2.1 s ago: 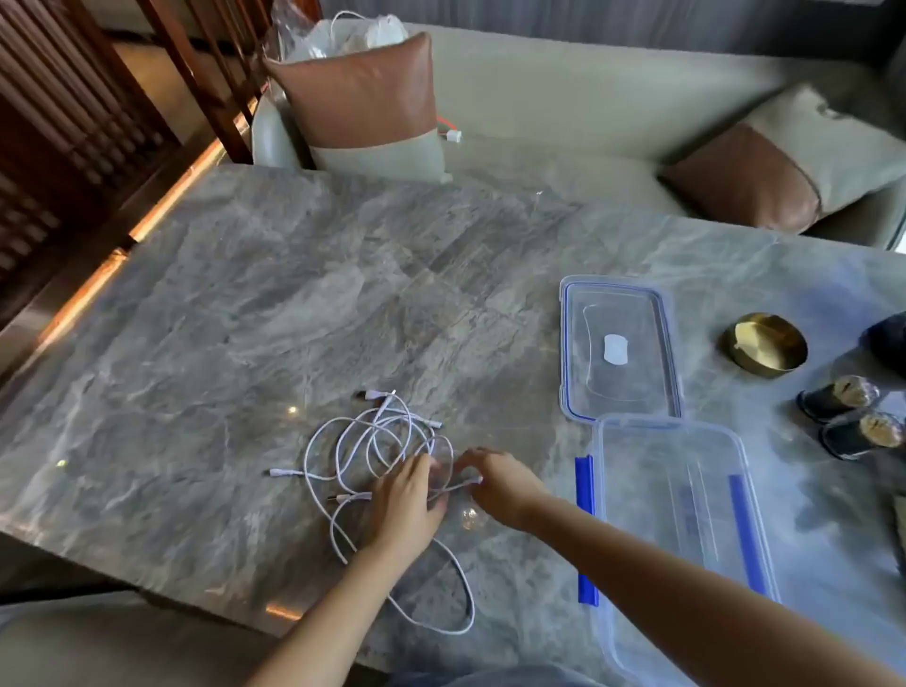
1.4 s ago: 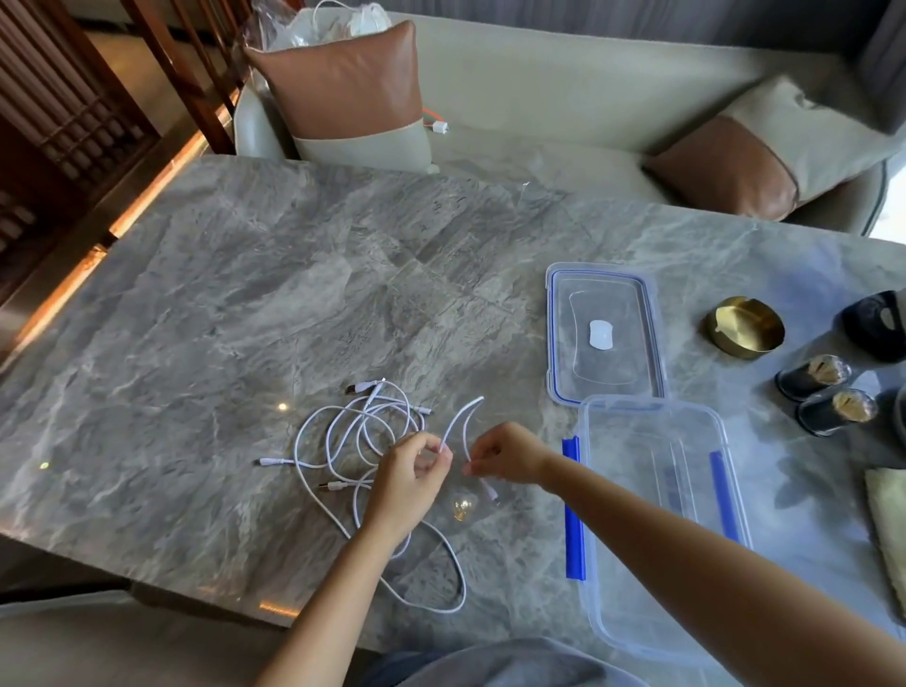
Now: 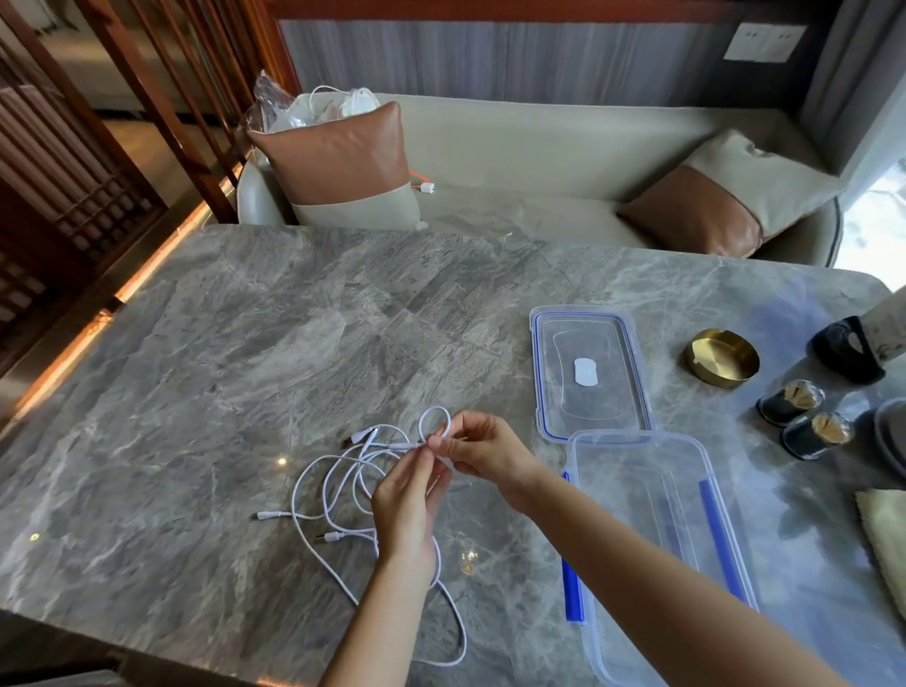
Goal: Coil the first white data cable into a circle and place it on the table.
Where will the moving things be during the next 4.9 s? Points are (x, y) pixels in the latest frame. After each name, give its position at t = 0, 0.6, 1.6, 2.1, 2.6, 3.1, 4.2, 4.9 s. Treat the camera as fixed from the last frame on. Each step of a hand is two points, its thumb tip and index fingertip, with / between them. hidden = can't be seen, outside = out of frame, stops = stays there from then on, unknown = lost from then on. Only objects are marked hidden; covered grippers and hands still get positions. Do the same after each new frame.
white data cable: (429, 439) (408, 437) (437, 478) (454, 488) (466, 487) (464, 470) (429, 435) (456, 469)
left hand: (429, 449)/(439, 440) (406, 436)/(411, 437) (427, 497)/(427, 500) (442, 500)/(440, 473) (465, 502)/(450, 481) (448, 474)/(439, 504) (417, 440)/(431, 439) (444, 478)/(457, 480)
right hand: (430, 443)/(445, 444) (441, 446)/(430, 484) (455, 471)/(440, 472) (467, 492)/(451, 485) (487, 484)/(465, 477) (481, 463)/(465, 453) (449, 456)/(429, 484) (463, 450)/(456, 470)

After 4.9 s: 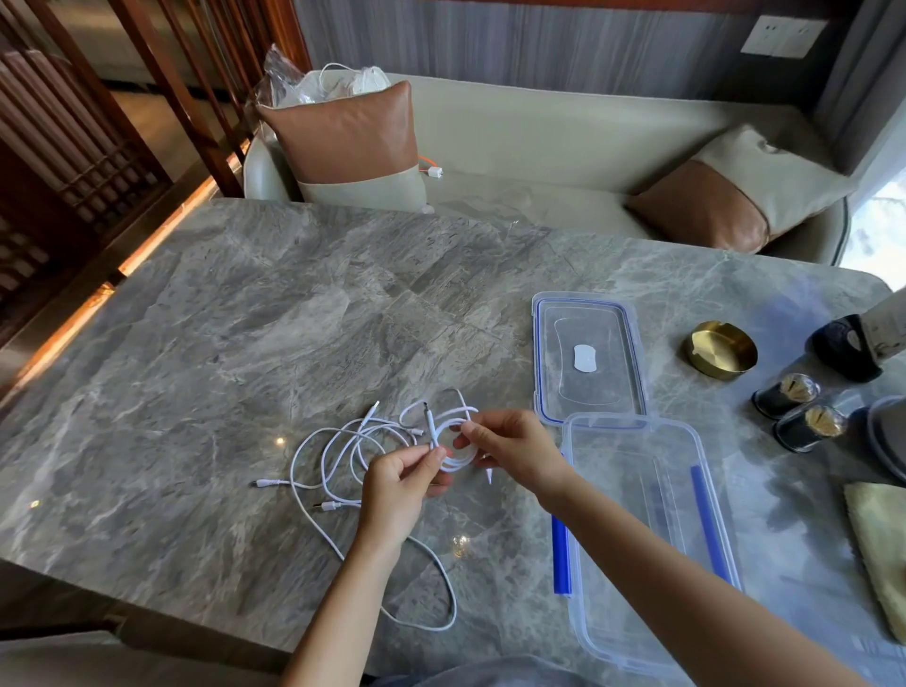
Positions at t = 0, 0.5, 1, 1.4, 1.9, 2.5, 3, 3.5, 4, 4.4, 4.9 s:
white data cable: (453, 442) (462, 460) (477, 481) (462, 461) (453, 445) (427, 419) (430, 410) (442, 417) (446, 444) (456, 450) (463, 500)
left hand: (440, 450)/(453, 453) (445, 469)/(452, 487) (446, 461)/(465, 428) (440, 472)/(456, 460) (445, 453)/(453, 452) (422, 424)/(432, 424) (430, 416)/(437, 431) (436, 426)/(443, 431) (430, 452)/(438, 459) (438, 463)/(453, 456) (468, 454)/(486, 411)
right hand: (460, 423)/(453, 442) (463, 445)/(467, 461) (468, 462)/(473, 474) (471, 434)/(475, 444) (463, 422)/(467, 438) (460, 404)/(464, 414) (430, 440)/(417, 468) (468, 398)/(445, 403) (460, 434)/(455, 442) (462, 442)/(466, 451) (461, 485)/(462, 489)

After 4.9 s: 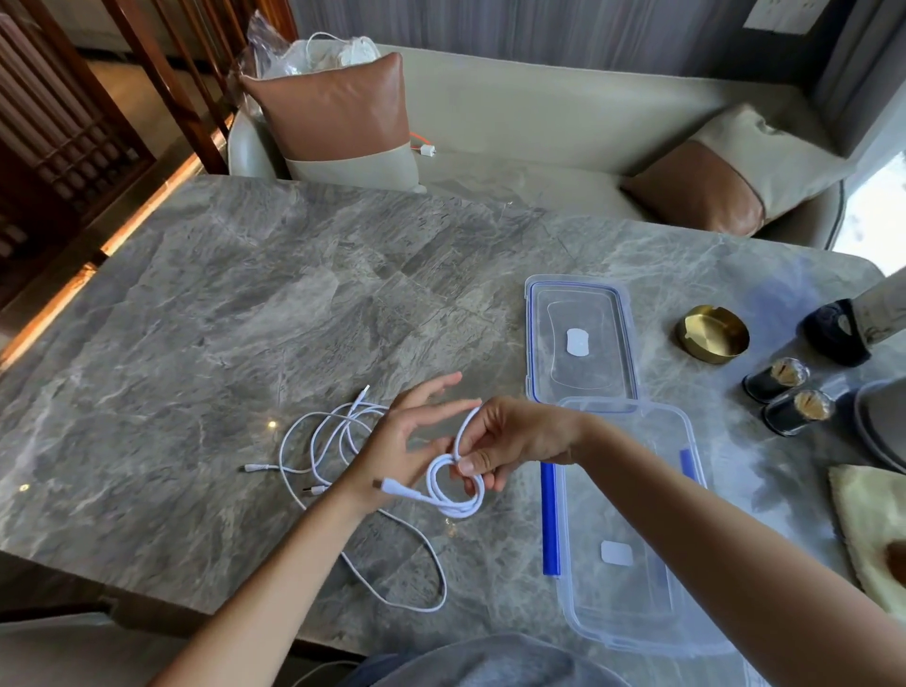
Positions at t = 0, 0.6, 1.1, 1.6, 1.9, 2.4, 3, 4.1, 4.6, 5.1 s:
white data cable: (453, 484) (452, 443) (440, 414) (437, 407) (443, 420) (417, 405) (426, 392) (441, 427) (441, 452) (446, 431)
left hand: (459, 438)/(478, 396) (412, 446)/(426, 434) (441, 443)/(446, 434) (425, 409)/(438, 408) (434, 424)/(442, 423) (409, 405)/(419, 410) (414, 393)/(426, 396) (431, 428)/(434, 447) (419, 405)/(437, 377) (422, 435)/(423, 444)
right hand: (452, 469)/(452, 474) (461, 433)/(461, 436) (450, 403)/(450, 411) (444, 400)/(439, 406) (440, 405)/(438, 418) (450, 381)/(447, 402) (456, 391)/(444, 401) (443, 425)/(446, 437) (446, 451)/(445, 457) (455, 422)/(459, 431)

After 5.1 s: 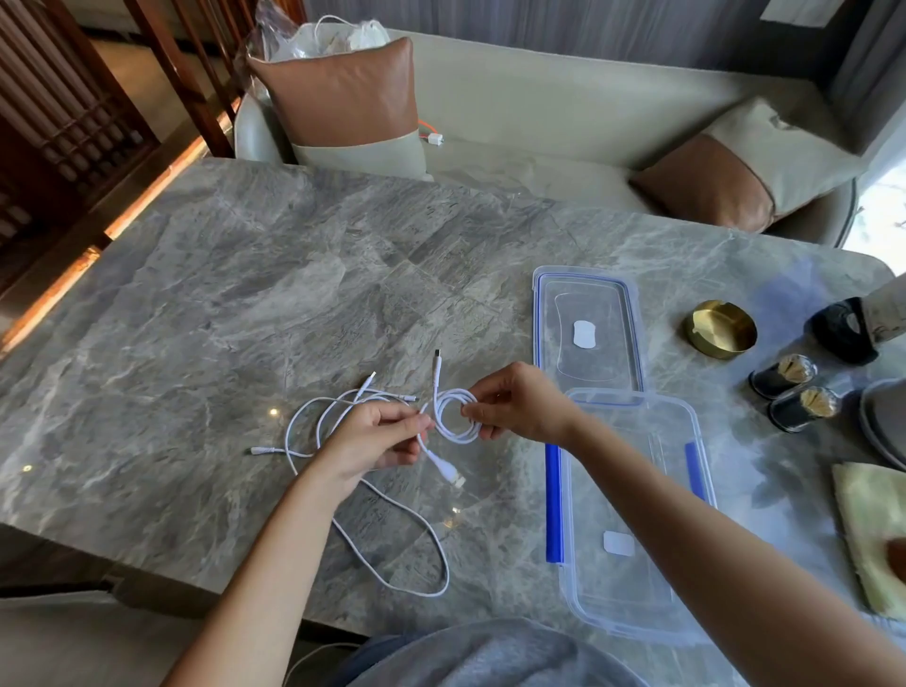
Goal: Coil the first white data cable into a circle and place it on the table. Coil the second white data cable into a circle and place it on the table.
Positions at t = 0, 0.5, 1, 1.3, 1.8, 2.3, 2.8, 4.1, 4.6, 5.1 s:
white data cable: (453, 418) (450, 406) (443, 411) (435, 410) (446, 403) (447, 398) (456, 399) (412, 340) stops
white data cable: (392, 500) (392, 500) (392, 500) (392, 500) (392, 500) (392, 500) (392, 500) (392, 500) (392, 500) (371, 476)
left hand: (429, 421)/(430, 430) (428, 407)/(431, 399) (429, 417)/(414, 405) (437, 411)/(413, 413) (449, 413)/(460, 413) (446, 427)/(445, 443) (429, 408)/(451, 400) (397, 340)/(393, 337) (380, 349)/(378, 339) (373, 389)/(373, 374)
right hand: (462, 408)/(466, 418) (460, 406)/(459, 412) (454, 412)/(449, 417) (446, 415)/(445, 423) (454, 408)/(443, 416) (456, 400)/(449, 413) (459, 394)/(457, 405) (421, 346)/(430, 340) (417, 351)/(409, 350) (419, 385)/(403, 385)

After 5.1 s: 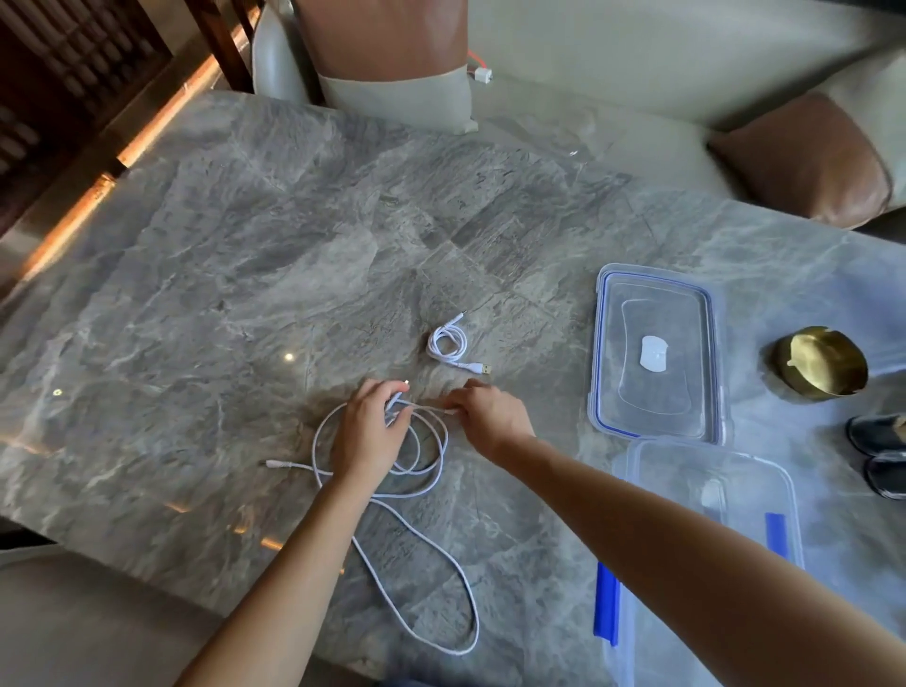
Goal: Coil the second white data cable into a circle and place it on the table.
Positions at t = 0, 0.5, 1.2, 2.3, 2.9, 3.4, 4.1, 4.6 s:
white data cable: (396, 496) (406, 478) (473, 434) (486, 416) (481, 393) (495, 409) (515, 476) (525, 440)
left hand: (406, 409)/(406, 389) (439, 396)/(437, 394) (486, 442)/(491, 429) (489, 411)/(499, 407) (477, 395)/(481, 398) (494, 428)/(499, 432) (544, 432)/(564, 431) (509, 441)/(526, 463)
right hand: (457, 405)/(439, 400) (506, 378)/(493, 373) (534, 397)/(531, 402) (494, 430)/(494, 425) (510, 409)/(484, 416) (523, 419)/(518, 434) (530, 494)/(542, 516) (534, 449)/(545, 456)

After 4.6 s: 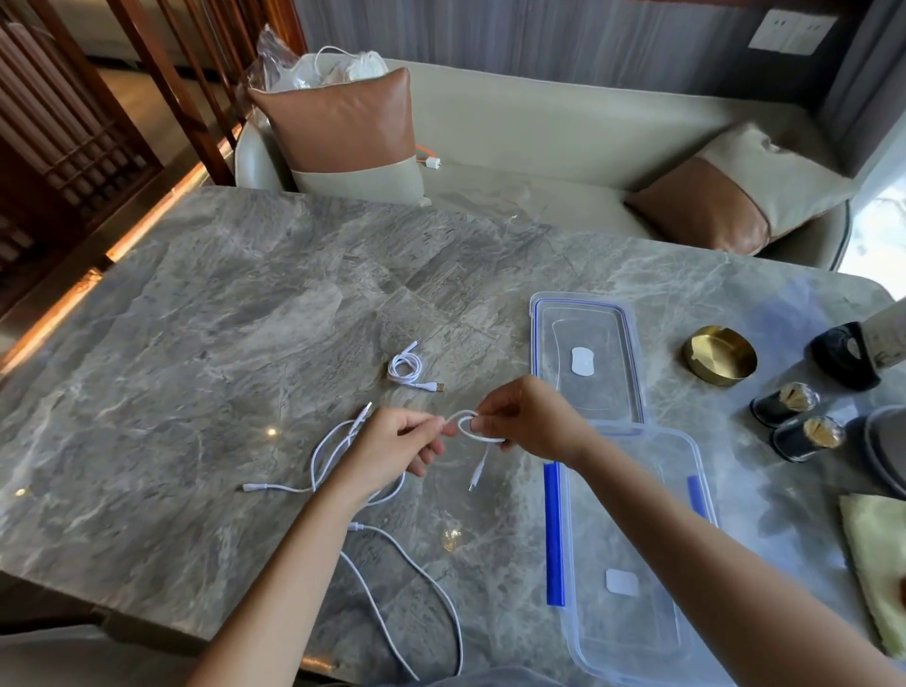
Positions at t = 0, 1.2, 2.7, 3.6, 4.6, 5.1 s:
white data cable: (469, 429) (467, 421) (456, 391) (467, 431) (468, 437) (456, 475)
left hand: (445, 418)/(458, 431) (456, 421)/(466, 418) (443, 387)/(444, 383) (445, 425)/(446, 420) (445, 438)/(448, 431) (453, 396)/(468, 385)
right hand: (467, 422)/(478, 430) (473, 398)/(472, 412) (470, 418)/(456, 412) (477, 427)/(468, 433) (479, 429)/(469, 438) (460, 467)/(452, 478)

